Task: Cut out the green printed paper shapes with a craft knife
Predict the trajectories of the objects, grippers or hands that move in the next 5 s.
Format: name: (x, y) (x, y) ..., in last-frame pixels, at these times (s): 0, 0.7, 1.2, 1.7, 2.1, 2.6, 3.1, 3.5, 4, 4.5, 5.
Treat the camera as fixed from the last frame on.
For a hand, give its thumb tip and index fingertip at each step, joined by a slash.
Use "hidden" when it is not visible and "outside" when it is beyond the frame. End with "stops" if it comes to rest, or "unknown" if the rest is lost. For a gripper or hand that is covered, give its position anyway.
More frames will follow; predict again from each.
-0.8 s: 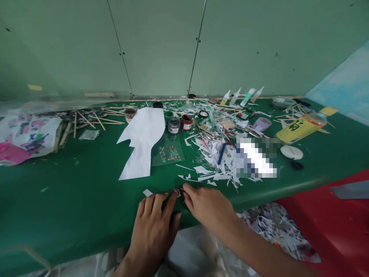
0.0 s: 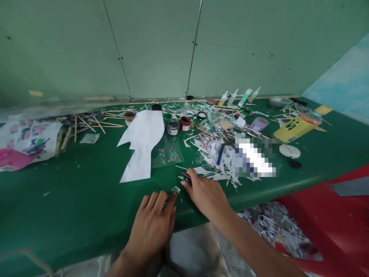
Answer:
craft knife: (186, 178) (183, 187) (181, 188) (182, 190) (191, 194) (184, 186) (183, 188) (182, 189) (188, 187) (183, 190) (182, 191)
right hand: (185, 182)/(187, 178) (187, 188)/(186, 188) (187, 188)/(186, 191) (192, 195)/(188, 196) (196, 196)/(197, 199) (188, 189)/(189, 190) (188, 190)/(188, 192) (189, 192)/(189, 194) (193, 191)/(194, 193) (188, 192)/(190, 197) (187, 193)/(188, 195)

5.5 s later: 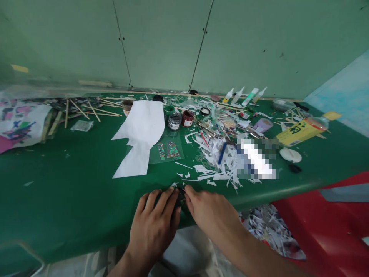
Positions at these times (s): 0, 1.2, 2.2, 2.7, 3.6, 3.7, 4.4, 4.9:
craft knife: (183, 191) (193, 169) (194, 190) (201, 225) (203, 163) (201, 160) (193, 155) (162, 136)
small green paper cutout: (180, 195) (189, 188) (190, 199) (186, 209) (182, 181) (182, 177) (178, 169) (155, 154)
large white sheet with green printed shapes: (140, 137) (140, 137) (140, 137) (140, 137) (140, 137) (137, 135) (135, 150) (86, 166)
left hand: (176, 205)/(179, 191) (186, 209)/(189, 192) (183, 210)/(187, 194) (181, 218)/(185, 205) (156, 174)/(140, 147) (151, 171)/(137, 148) (139, 170)/(128, 147) (100, 182)/(99, 176)
right hand: (192, 195)/(191, 196) (192, 172)/(194, 171) (199, 193)/(189, 182) (201, 221)/(193, 206) (182, 165)/(184, 158) (183, 162)/(186, 156) (181, 157)/(179, 161) (155, 143)/(153, 145)

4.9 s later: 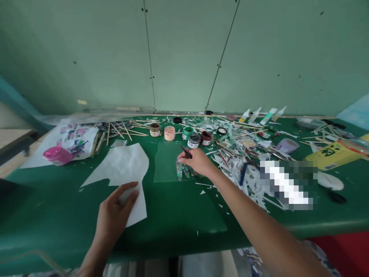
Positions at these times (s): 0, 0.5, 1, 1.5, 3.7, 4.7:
craft knife: (186, 153) (184, 155) (183, 156) (182, 158) hidden (196, 199)
large white sheet with green printed shapes: (125, 176) (132, 177) (132, 177) (132, 177) (173, 207) (187, 230)
left hand: (136, 191)/(133, 186) (174, 190)/(178, 178) (176, 189)/(181, 177) (176, 190)/(181, 179) (98, 221)/(94, 204) (152, 215)/(151, 204)

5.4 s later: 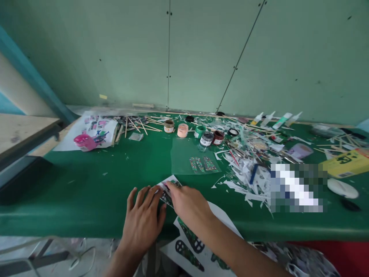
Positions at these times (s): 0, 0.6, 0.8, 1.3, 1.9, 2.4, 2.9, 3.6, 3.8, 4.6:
craft knife: (168, 189) (169, 194) (169, 195) hidden hidden hidden hidden (197, 198) (183, 193) (179, 194)
large white sheet with green printed shapes: (193, 231) (194, 240) (191, 242) (190, 242) (190, 240) (190, 238) (190, 236) (168, 230) (166, 230) (166, 234)
left hand: (161, 202)/(164, 190) (162, 204)/(165, 192) (161, 204)/(165, 191) (158, 204)/(166, 189) (159, 203)/(168, 189) (162, 200)/(168, 189) (163, 199)/(168, 189) (169, 196)/(177, 183) (175, 202)/(178, 182) (175, 200)/(179, 183)
right hand: (174, 192)/(168, 183) (179, 202)/(173, 188) (179, 203)/(173, 189) (185, 212)/(177, 194) (200, 220)/(181, 199) (206, 228)/(186, 204) (212, 233)/(190, 209) (206, 204)/(195, 195) (193, 200)/(182, 191) (193, 204)/(180, 191)

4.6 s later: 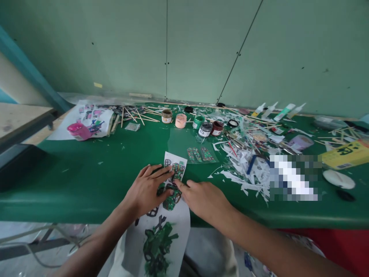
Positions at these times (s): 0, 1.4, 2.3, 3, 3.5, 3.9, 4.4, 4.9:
craft knife: (175, 183) (215, 195) (221, 202) (218, 180) (214, 182) (213, 183) (213, 184) (214, 187)
large white sheet with green printed shapes: (161, 221) (153, 200) (163, 159) stops
left hand: (170, 189)/(174, 173) (154, 172)/(154, 159) (187, 176)/(195, 173) (211, 210)/(214, 191) (207, 211)/(214, 190) (207, 210)/(214, 190) (207, 209)/(215, 189) (208, 209)/(216, 187)
right hand: (188, 193)/(175, 180) (215, 198)/(215, 191) (226, 203)/(219, 197) (227, 187)/(215, 175) (226, 191)/(212, 180) (224, 192)/(212, 179) (224, 194)/(212, 179) (224, 195)/(213, 179)

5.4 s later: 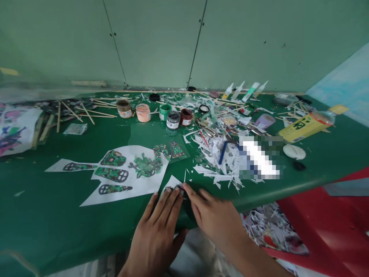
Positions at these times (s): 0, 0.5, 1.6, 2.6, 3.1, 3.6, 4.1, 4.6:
white-edged paper piece with green print: (173, 186) (173, 186) (166, 191) (170, 190) stops
left hand: (180, 221)/(184, 196) (179, 223)/(184, 196) (172, 216)/(174, 203) (172, 217)/(180, 200) stops
right hand: (196, 200)/(182, 183) (202, 208)/(184, 184) (194, 199)/(184, 184) (199, 205)/(186, 192) (199, 204)/(186, 192) (200, 208)/(185, 192) (199, 206)/(185, 193) (205, 213)/(187, 192)

